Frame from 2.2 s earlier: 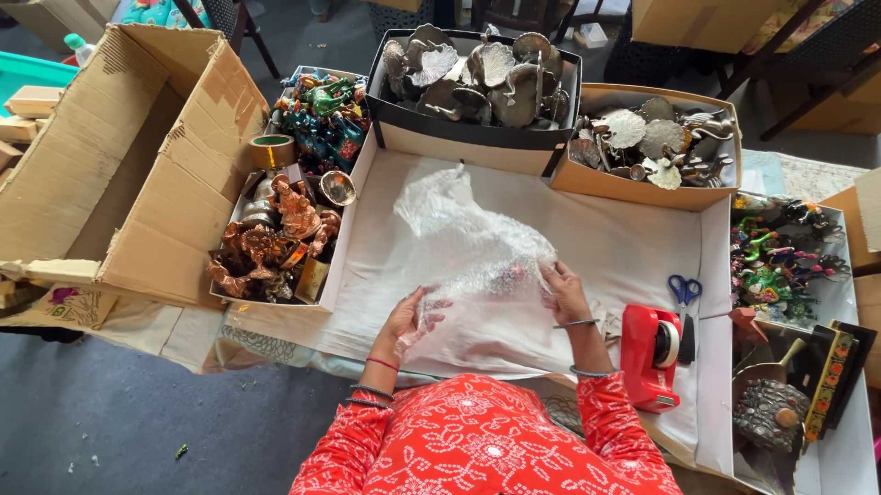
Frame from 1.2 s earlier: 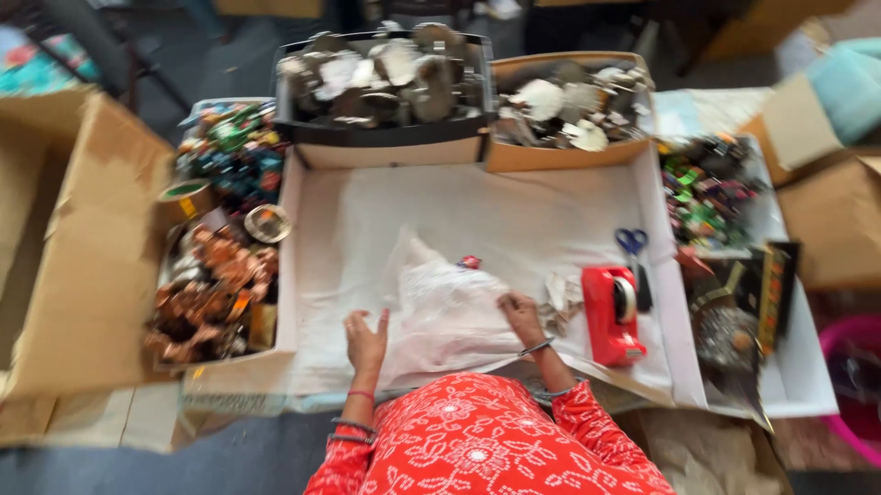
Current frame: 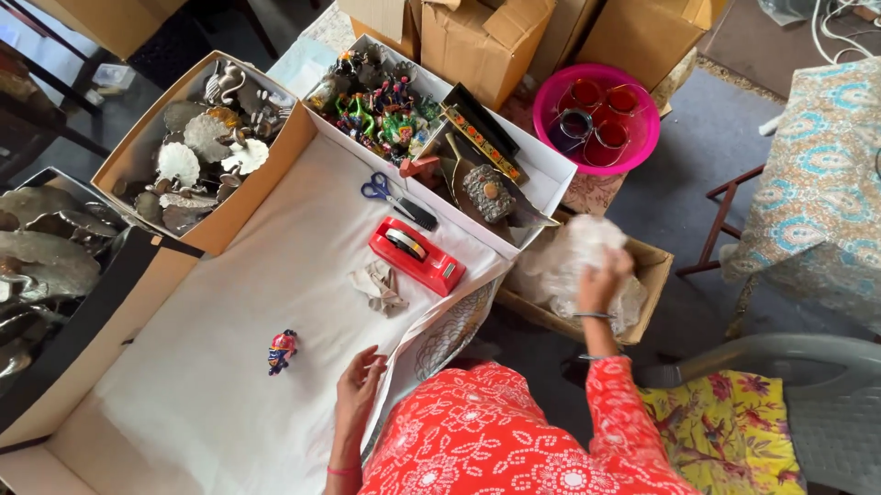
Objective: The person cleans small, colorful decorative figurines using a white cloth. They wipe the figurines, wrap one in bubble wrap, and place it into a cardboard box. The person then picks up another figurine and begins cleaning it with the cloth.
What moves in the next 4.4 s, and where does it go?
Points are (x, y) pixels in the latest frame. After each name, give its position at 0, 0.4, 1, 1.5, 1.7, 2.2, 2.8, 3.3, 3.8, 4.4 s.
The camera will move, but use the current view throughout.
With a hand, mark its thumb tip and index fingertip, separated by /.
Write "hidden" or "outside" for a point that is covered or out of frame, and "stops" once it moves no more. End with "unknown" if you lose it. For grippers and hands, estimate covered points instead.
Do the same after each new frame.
large bubble wrap sheet: (585, 250) (593, 286) (599, 280) (599, 280) (599, 280) (641, 340) (643, 371) (587, 320) (513, 291) (564, 298)
small clear plastic wrap piece: hidden hidden hidden (565, 248) (547, 270) (521, 289) (517, 293) (495, 287) (438, 263) (357, 259)
left hand: (380, 361)/(376, 345) (381, 376)/(378, 363) (384, 357)/(381, 347) (425, 334)/(424, 321) (495, 316)/(485, 272) (492, 293)/(501, 288) (492, 305)/(499, 296) (476, 283)/(471, 256) (434, 261)/(437, 249) (363, 267)/(355, 252)
right hand: (592, 268)/(596, 248) (494, 273)/(490, 263) (543, 266)/(550, 250) (580, 239)/(579, 237) (539, 271)/(537, 266) (554, 336)/(580, 304) (643, 330)/(636, 304) (523, 261)/(531, 228) (489, 317)/(518, 274) (578, 263)/(584, 245)

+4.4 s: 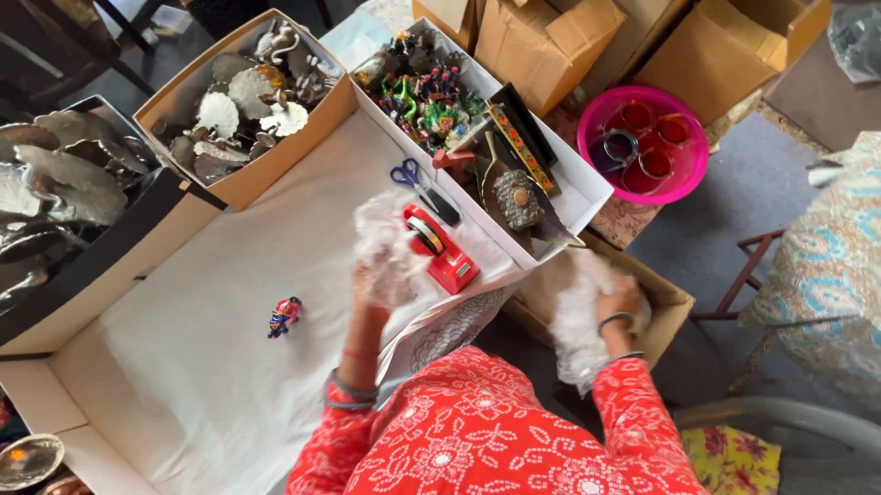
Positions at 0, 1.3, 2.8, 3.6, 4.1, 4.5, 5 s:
small clear plastic wrap piece: (387, 247) (342, 308) (243, 350) (265, 354) (279, 357) (271, 347) (283, 352)
left hand: (391, 257)/(386, 241) (351, 320)/(356, 310) (245, 368)/(220, 361) (218, 379)/(214, 363) (232, 370)/(237, 370) (262, 344)/(268, 343) (234, 344)/(242, 346)
right hand: (601, 291)/(611, 274) (441, 271)/(432, 253) (259, 378)/(235, 319) (267, 313)/(256, 284) (264, 320)/(268, 318) (257, 342)/(245, 331) (294, 348)/(305, 347)

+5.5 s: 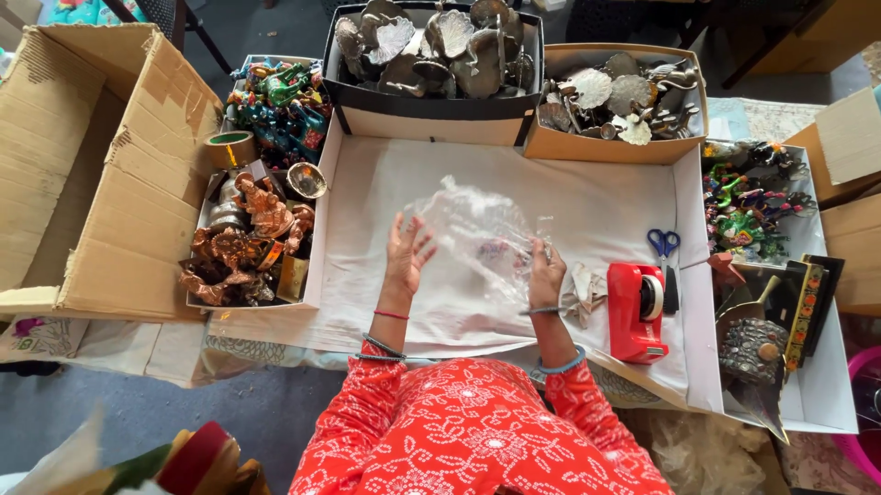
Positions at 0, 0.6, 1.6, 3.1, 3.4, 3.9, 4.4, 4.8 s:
small clear plastic wrap piece: (479, 237) (466, 264) (459, 247) (450, 246) (451, 254) (466, 262) (462, 270) (455, 269)
small pink and blue elephant figurine: (496, 253) (496, 253) (454, 258) (462, 254) (462, 254) (468, 251) (466, 250) (464, 257)
left hand: (417, 223)/(411, 215) (415, 282)/(411, 252) (447, 295)/(461, 281) (473, 303)/(468, 293) (481, 325)/(479, 310) (458, 269)/(467, 241) (460, 289)/(468, 264) (438, 252)/(431, 241)
right hand: (534, 242)/(524, 240) (516, 278)/(521, 273) (458, 272)/(455, 245) (468, 227)/(481, 198) (475, 238)/(471, 228) (486, 271)/(474, 262) (494, 248)/(496, 239) (469, 261)/(474, 241)

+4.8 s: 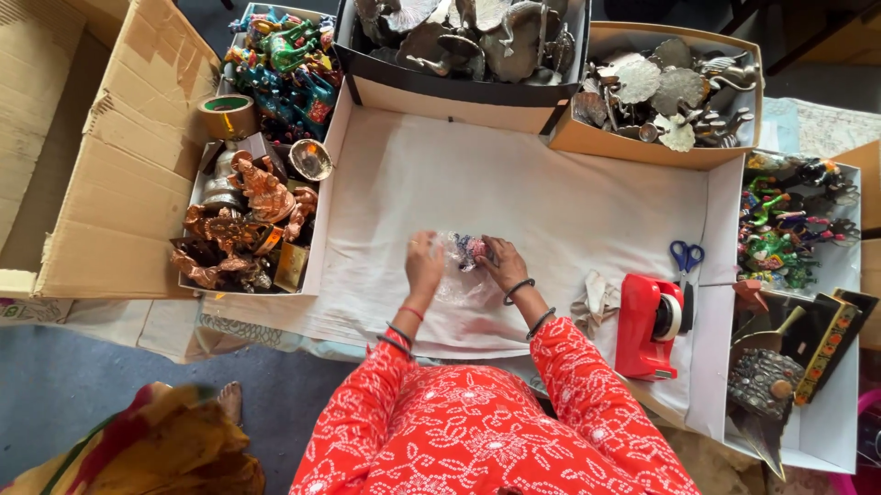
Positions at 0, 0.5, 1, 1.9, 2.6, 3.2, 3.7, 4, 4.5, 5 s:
small clear plastic wrap piece: (461, 264) (470, 269) (469, 270) (468, 258) (475, 257) (478, 263) (477, 271) stops
left hand: (445, 246)/(438, 234) (451, 257)/(451, 252) (455, 265)/(456, 262) (403, 293)/(409, 278) (462, 260)/(458, 260) (470, 267)/(469, 239) (460, 287)/(480, 253) (463, 284)/(478, 255) (460, 286)/(486, 260) (463, 298)/(479, 271)
right hand: (476, 257)/(483, 236) (474, 260)/(482, 238) (473, 260)/(478, 238) (468, 277)/(471, 270) (486, 275)/(498, 238) (509, 265)/(515, 252) (492, 275)/(494, 265) (474, 290)/(473, 276) (495, 269)/(500, 260) (482, 264)/(493, 244)

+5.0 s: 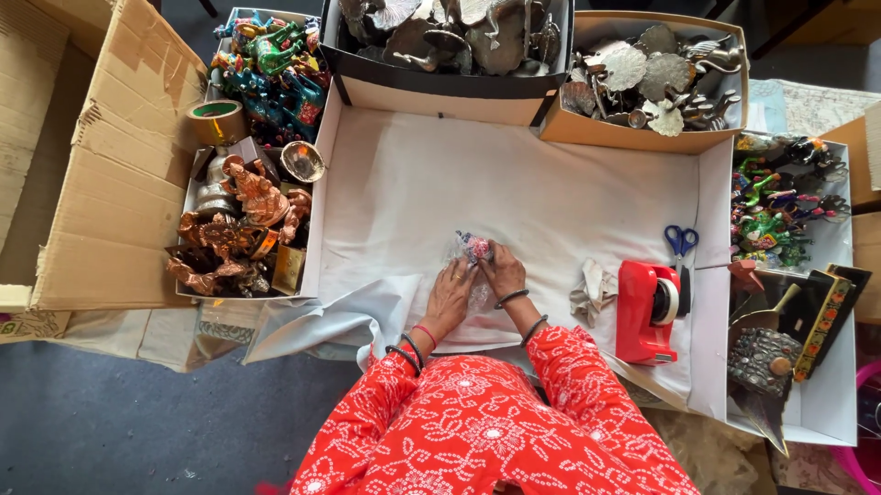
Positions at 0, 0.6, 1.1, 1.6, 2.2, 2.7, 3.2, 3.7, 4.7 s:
small clear plastic wrap piece: (472, 265) (463, 270) (468, 269) (466, 261) (469, 271) (480, 273) (483, 269) (486, 256) (498, 257)
small pink and blue elephant figurine: (475, 247) (472, 251) (471, 248) (468, 248) (471, 251) (480, 252) (485, 244) (485, 235) (503, 244)
left hand: (462, 294)/(476, 266) (436, 255)/(437, 249) (456, 265)/(453, 266) (473, 291)/(469, 275) (468, 258)/(457, 243) (471, 261)/(477, 249) (476, 253)/(476, 243) (478, 248)/(478, 237) (487, 260)/(494, 248)
right hand: (479, 259)/(489, 238) (480, 263)/(464, 257) (481, 264)/(464, 257) (479, 268)/(467, 256) (478, 266)/(482, 247) (491, 266)/(512, 238) (495, 268)/(503, 261) (514, 261)/(511, 250) (509, 258)/(520, 240)

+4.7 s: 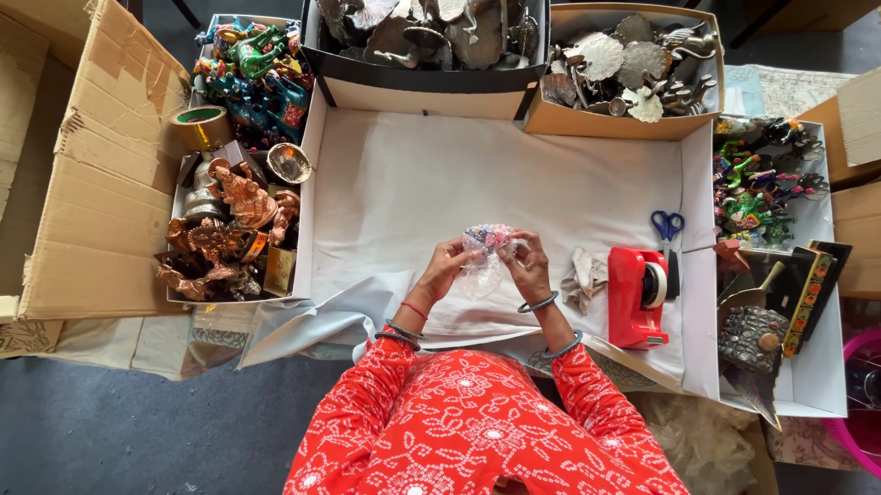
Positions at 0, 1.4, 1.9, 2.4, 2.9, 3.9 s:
small pink and blue elephant figurine: (491, 239) (486, 246) (489, 251) (491, 259) stops
left hand: (476, 255)/(483, 243) (475, 248)/(484, 245) (480, 256)/(488, 254) (484, 259)/(492, 256) (483, 254)/(491, 256) (499, 281)/(495, 252)
right hand: (498, 252)/(508, 234) (488, 264)/(489, 255) (483, 266)/(496, 225) (495, 256)/(503, 244) (498, 258)/(509, 255) (507, 239)/(506, 238)

